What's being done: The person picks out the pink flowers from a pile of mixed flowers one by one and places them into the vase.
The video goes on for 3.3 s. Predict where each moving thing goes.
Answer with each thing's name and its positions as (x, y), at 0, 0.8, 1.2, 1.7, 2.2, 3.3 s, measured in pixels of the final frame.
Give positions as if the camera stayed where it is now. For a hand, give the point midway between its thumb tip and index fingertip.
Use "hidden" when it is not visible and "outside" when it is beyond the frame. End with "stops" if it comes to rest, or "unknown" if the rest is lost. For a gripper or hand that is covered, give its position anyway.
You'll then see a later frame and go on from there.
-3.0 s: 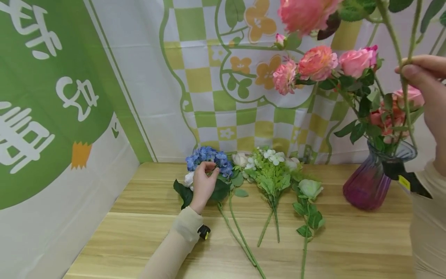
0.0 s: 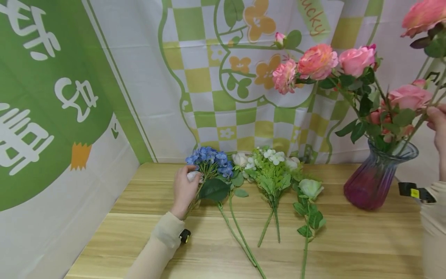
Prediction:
coral-pink peony stem: (439, 81) (436, 81) (432, 81) (426, 76) (428, 78) (403, 78)
left hand: (193, 169) (183, 171) (180, 172) (179, 171) (180, 171) (185, 169)
right hand: (417, 107) (416, 108) (414, 110) (406, 111) (411, 115) (394, 121)

